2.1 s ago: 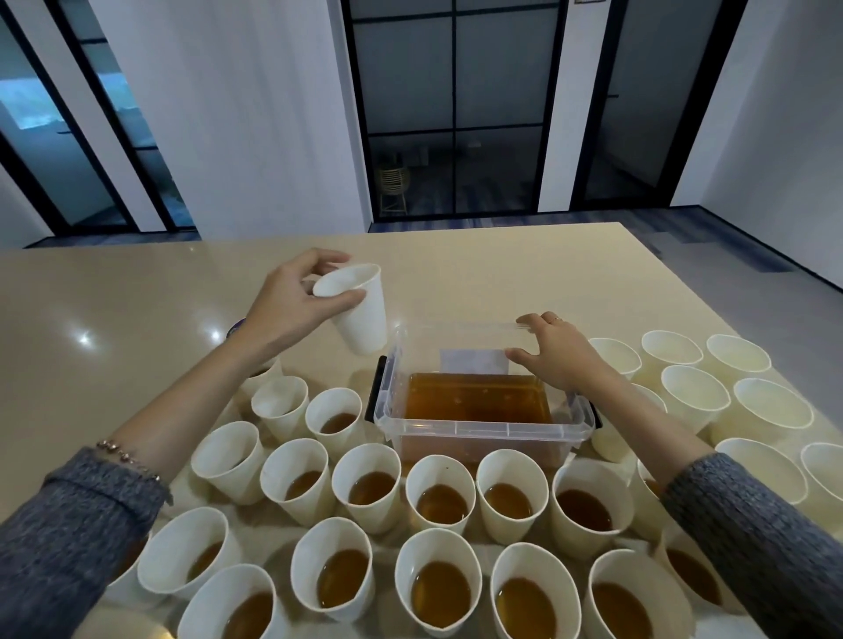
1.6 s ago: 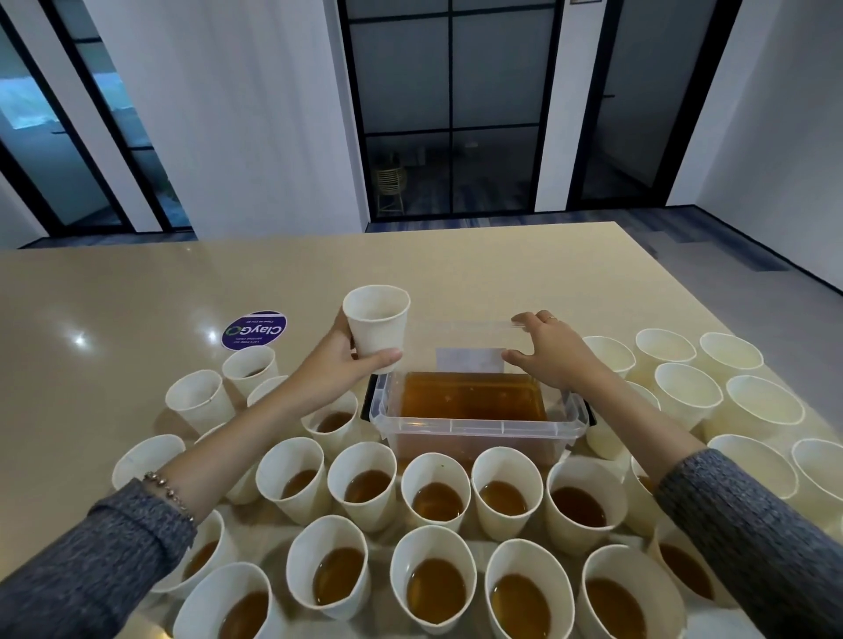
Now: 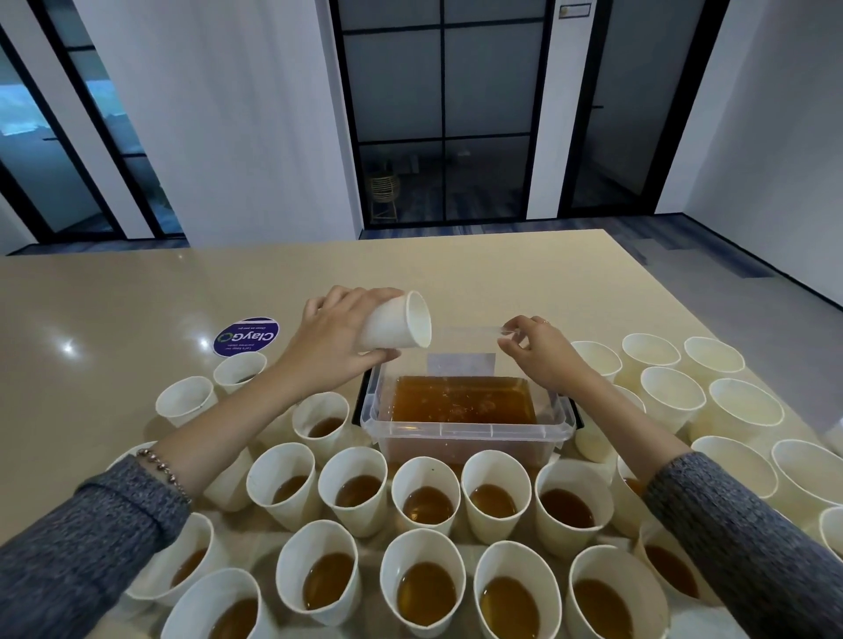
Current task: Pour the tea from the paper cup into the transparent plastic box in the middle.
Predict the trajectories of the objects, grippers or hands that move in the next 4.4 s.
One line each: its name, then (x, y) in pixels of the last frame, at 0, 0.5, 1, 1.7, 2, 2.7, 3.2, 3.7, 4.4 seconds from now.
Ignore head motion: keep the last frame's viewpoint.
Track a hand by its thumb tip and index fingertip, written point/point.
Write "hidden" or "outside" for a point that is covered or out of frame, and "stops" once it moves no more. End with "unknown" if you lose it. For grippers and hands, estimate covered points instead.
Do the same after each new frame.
white paper cup: (398, 323) (324, 323) (335, 358) (319, 372) stops
white paper cup: (241, 373) (241, 373) (241, 373) (241, 373) (229, 382) (264, 319) (337, 343) (389, 338) (415, 359)
left hand: (398, 348)/(395, 289) (347, 337)/(312, 275) (351, 383)/(335, 336) (316, 340)/(311, 325) (274, 367)/(239, 361) (286, 307)/(271, 290) (386, 323)/(369, 273) (415, 367)/(397, 312) (399, 367)/(437, 323)
right hand: (501, 334)/(504, 327) (494, 342)/(503, 323) stops

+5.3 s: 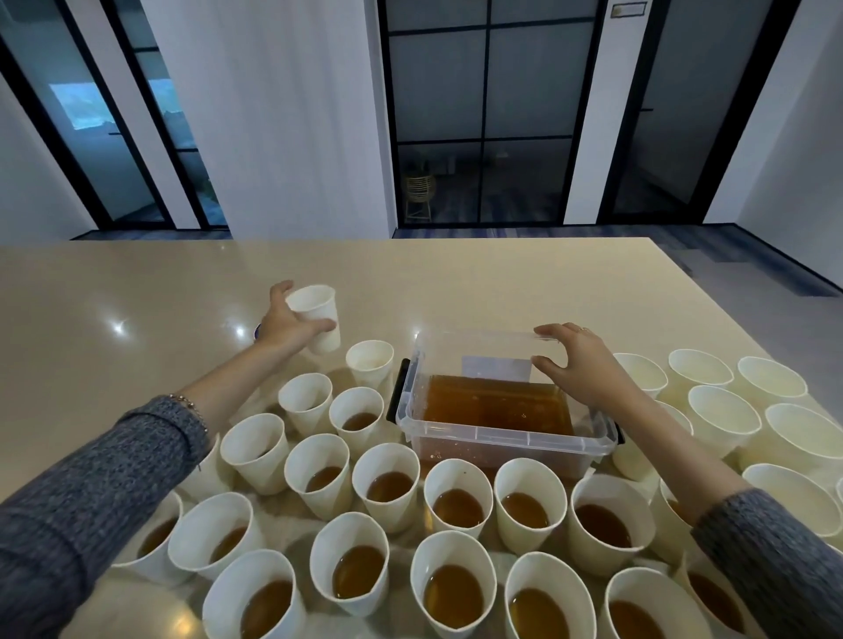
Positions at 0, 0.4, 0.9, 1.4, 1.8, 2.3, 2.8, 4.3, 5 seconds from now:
white paper cup: (316, 316) (320, 354) (313, 358) stops
white paper cup: (307, 402) (307, 402) (307, 402) (310, 404) (309, 386) (337, 332) (422, 386) (298, 385) (305, 411)
left hand: (339, 322)/(293, 284) (341, 370)/(321, 330) (326, 390)/(314, 357) (324, 422)/(314, 370) (320, 388)/(306, 348) (343, 295)/(350, 293) (448, 339)/(435, 355) (315, 376)/(309, 332) (319, 416)/(322, 366)

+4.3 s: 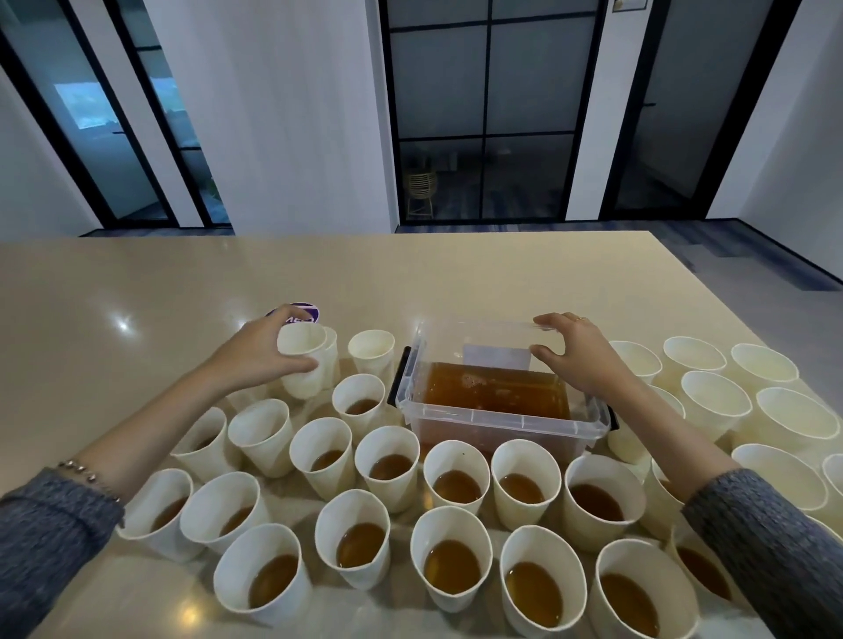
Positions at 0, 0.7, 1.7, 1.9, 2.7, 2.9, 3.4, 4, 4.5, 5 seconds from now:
white paper cup: (303, 358) (310, 387) hidden hidden hidden (299, 382) stops
white paper cup: (360, 403) (360, 403) (365, 401) (366, 401) (363, 397) (363, 399) (352, 371) (406, 343) (459, 350) (466, 358)
left hand: (318, 362)/(312, 320) (322, 402)/(325, 355) (371, 415)/(372, 378) (373, 408)/(368, 376) (370, 415)/(374, 374) (373, 423)/(381, 382) (353, 387)/(364, 344) (418, 356)/(418, 284) (466, 377)/(456, 334) (459, 378)/(470, 326)

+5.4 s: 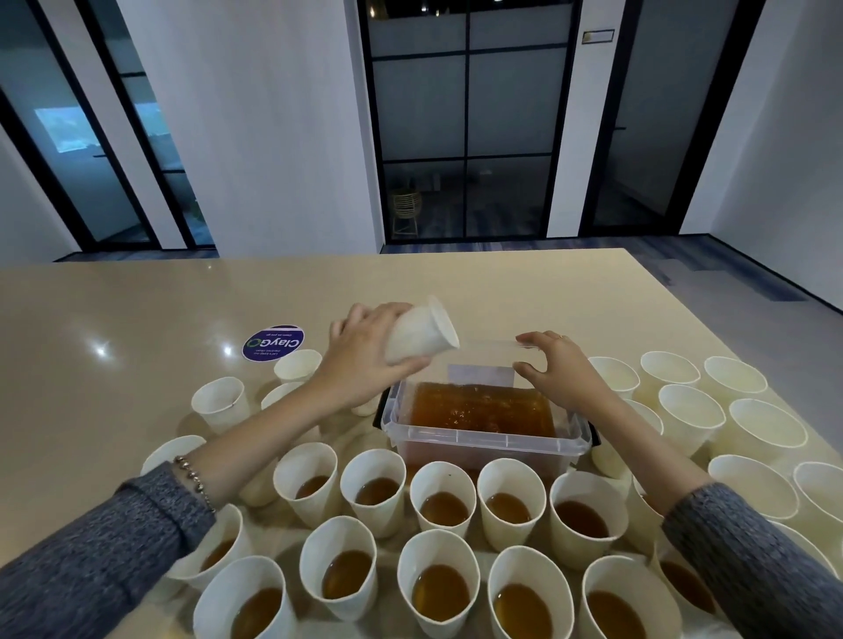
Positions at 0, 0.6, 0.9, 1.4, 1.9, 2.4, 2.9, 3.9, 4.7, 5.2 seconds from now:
white paper cup: (421, 333) (342, 390) (353, 418) stops
white paper cup: (223, 404) (223, 404) (223, 404) (223, 404) (224, 406) (235, 363) (348, 332) (425, 345) (443, 353) (444, 356)
left hand: (429, 359)/(413, 310) (356, 411)/(347, 352) (364, 433)/(355, 383) (355, 412)/(352, 362) (247, 408)/(235, 381) (243, 372)/(241, 336) (355, 332)/(349, 279) (443, 372)/(433, 317) (445, 374)/(473, 310) (429, 368)/(481, 328)

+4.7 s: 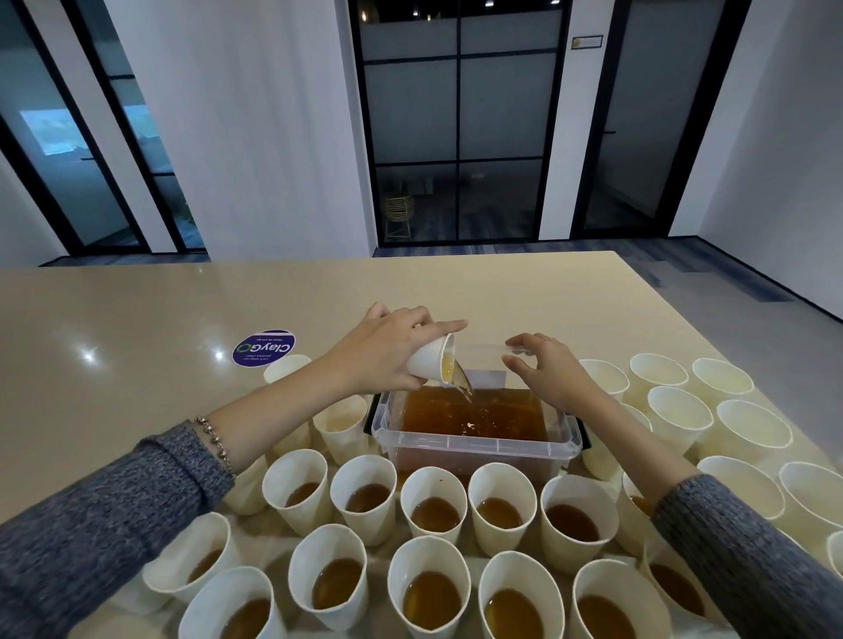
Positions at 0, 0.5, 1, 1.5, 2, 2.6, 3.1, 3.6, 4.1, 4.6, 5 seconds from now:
white paper cup: (432, 358) (433, 361) (433, 367) (254, 316) (219, 405) (209, 417) stops
white paper cup: (246, 489) (246, 489) (246, 489) (246, 489) (246, 489) (246, 489) (211, 482) (192, 427) (313, 368) (414, 371) (412, 372)
left hand: (435, 378)/(463, 314) (420, 372)/(471, 332) (421, 388)/(456, 334) (279, 329)/(256, 273) (241, 418)/(229, 374) (222, 452)/(205, 417) (254, 485)/(245, 434) (233, 432)/(216, 378) (344, 378)/(334, 326) (402, 391)/(434, 340) (397, 382)/(432, 337)

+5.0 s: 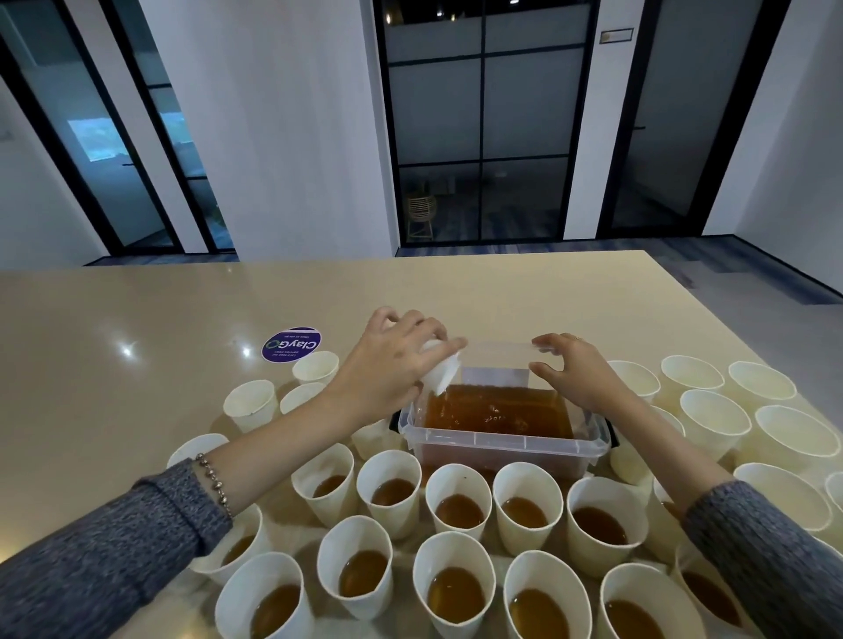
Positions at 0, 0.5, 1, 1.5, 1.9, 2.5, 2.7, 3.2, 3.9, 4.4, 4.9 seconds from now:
white paper cup: (440, 369) (264, 399) (258, 459) (259, 469) stops
white paper cup: (196, 451) (196, 451) (196, 451) (196, 451) (181, 479) (169, 450) (179, 410) (348, 364) (434, 393) (432, 368) (194, 378)
left hand: (422, 379)/(458, 335) (288, 411)/(285, 352) (279, 474)/(280, 421) (202, 447)/(210, 407) (214, 468)/(227, 431) (194, 444)/(188, 404) (209, 396)/(195, 344) (367, 324)/(369, 309) (480, 376)/(452, 353) (461, 340)/(444, 308) (226, 371)/(185, 308)

